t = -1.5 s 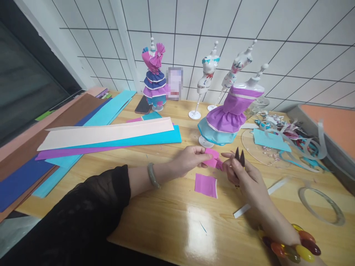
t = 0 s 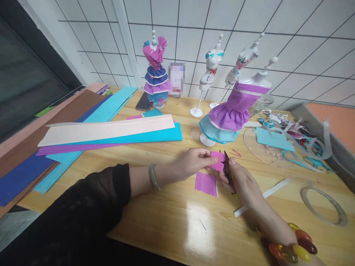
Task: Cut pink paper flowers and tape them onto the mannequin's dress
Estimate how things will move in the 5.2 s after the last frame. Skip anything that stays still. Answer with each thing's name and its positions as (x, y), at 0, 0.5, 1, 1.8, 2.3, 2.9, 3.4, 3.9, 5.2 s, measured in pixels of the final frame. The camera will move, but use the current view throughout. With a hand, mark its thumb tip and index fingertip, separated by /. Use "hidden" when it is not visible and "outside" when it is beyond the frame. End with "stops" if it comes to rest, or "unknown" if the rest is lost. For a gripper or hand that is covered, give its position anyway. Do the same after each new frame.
small pink paper piece: (217, 161) (218, 161) (219, 161) (218, 161) (216, 159) (217, 158) (215, 156) (215, 155) (217, 154)
left hand: (221, 160)/(220, 163) (221, 160)/(224, 162) (222, 160)/(223, 163) (222, 159)/(221, 162) (221, 159)/(218, 161) (221, 155)/(219, 158) (217, 155)/(216, 150) (216, 154)/(216, 144) (217, 152)/(217, 143)
right hand: (229, 159)/(226, 182) (229, 159)/(227, 180) (230, 158)/(228, 180) (228, 159)/(228, 180) (227, 160)/(230, 179) (225, 160)/(223, 175) (224, 161)/(221, 173) stops

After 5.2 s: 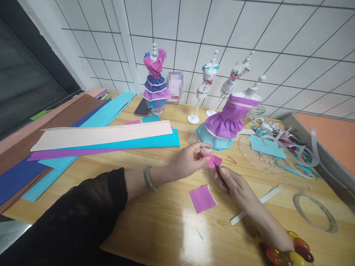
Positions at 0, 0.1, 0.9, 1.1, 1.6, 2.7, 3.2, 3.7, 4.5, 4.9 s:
small pink paper piece: (214, 161) (213, 161) (213, 160) (211, 160) (212, 162) (213, 171) (211, 169) (212, 170) (215, 172) (215, 172)
left hand: (213, 159)/(213, 150) (214, 159)/(213, 150) (214, 163)/(212, 149) (213, 163)/(213, 152) (215, 164)/(215, 154) (215, 166)/(214, 152) (215, 165)/(211, 151) (216, 166)/(210, 159) (217, 165)/(217, 167) (217, 168)/(218, 167)
right hand: (219, 168)/(216, 180) (219, 169)/(216, 180) (219, 169)/(216, 180) (219, 168)/(216, 181) (221, 167)/(216, 179) (220, 168)/(221, 185) stops

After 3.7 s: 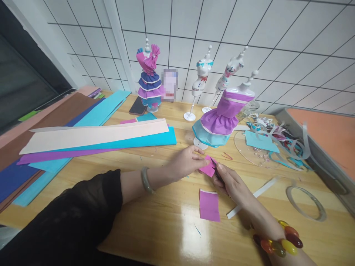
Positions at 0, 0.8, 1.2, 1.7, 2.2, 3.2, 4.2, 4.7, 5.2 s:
left hand: (212, 162)/(207, 156) (213, 162)/(213, 164) (213, 165)/(214, 164) (214, 166)/(214, 164) (213, 163)/(215, 163) (215, 166)/(216, 170) (216, 167)/(212, 172) (214, 162)/(214, 168) (215, 163)/(213, 171)

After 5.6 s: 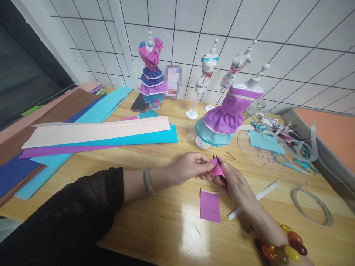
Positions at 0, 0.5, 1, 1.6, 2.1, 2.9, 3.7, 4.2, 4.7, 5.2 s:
small pink paper piece: (217, 168) (217, 168) (217, 168) (216, 168) (215, 168) (211, 166) (208, 163) (208, 165) stops
left hand: (218, 163)/(214, 170) (217, 164)/(213, 169) (217, 164)/(213, 169) (216, 162)/(211, 166) (215, 161)/(211, 164) (213, 159)/(211, 160) (212, 160)/(209, 151) stops

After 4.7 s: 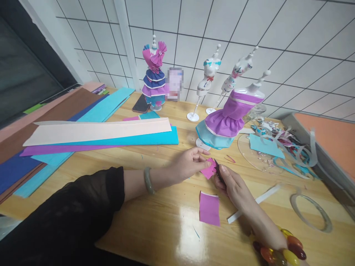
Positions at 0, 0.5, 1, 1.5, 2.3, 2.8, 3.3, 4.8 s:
black and yellow thread snips: (219, 171) (219, 172) (219, 171) (219, 171) (219, 171) (222, 170) (227, 168) (218, 170)
left hand: (212, 164)/(210, 156) (212, 164)/(210, 156) (213, 164)/(210, 156) (213, 164)/(211, 156) (213, 164)/(210, 156) (212, 164)/(210, 155) (216, 173)/(218, 164) (216, 168)/(213, 170)
right hand: (219, 166)/(222, 184) (220, 166)/(222, 184) (220, 166)/(222, 185) (221, 165)/(223, 184) (220, 165)/(220, 181) (225, 164)/(221, 179) (215, 170)/(215, 173) (218, 168)/(220, 183)

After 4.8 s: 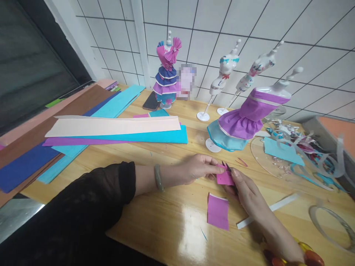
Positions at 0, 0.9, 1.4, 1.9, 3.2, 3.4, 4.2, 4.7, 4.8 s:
small pink paper piece: (225, 176) (225, 176) (225, 176) (223, 182) (223, 168) (222, 169) (221, 166) (219, 160) (220, 162)
black and yellow thread snips: (230, 172) (230, 172) (238, 173) (238, 173) (247, 169) (246, 170) (243, 169) (233, 178) (233, 178)
left hand: (229, 170)/(225, 173) (229, 170)/(226, 173) (232, 174)/(227, 176) (227, 183)/(232, 167) (229, 173)/(226, 176) (230, 175)/(228, 177) (228, 173)/(225, 176) (226, 166)/(227, 169) (226, 168)/(229, 171)
right hand: (230, 171)/(231, 187) (229, 170)/(230, 186) (239, 169)/(238, 184) (223, 178)/(225, 181) (232, 168)/(233, 175) (229, 171)/(230, 177) (231, 169)/(232, 178) (234, 170)/(222, 179) (233, 170)/(221, 178)

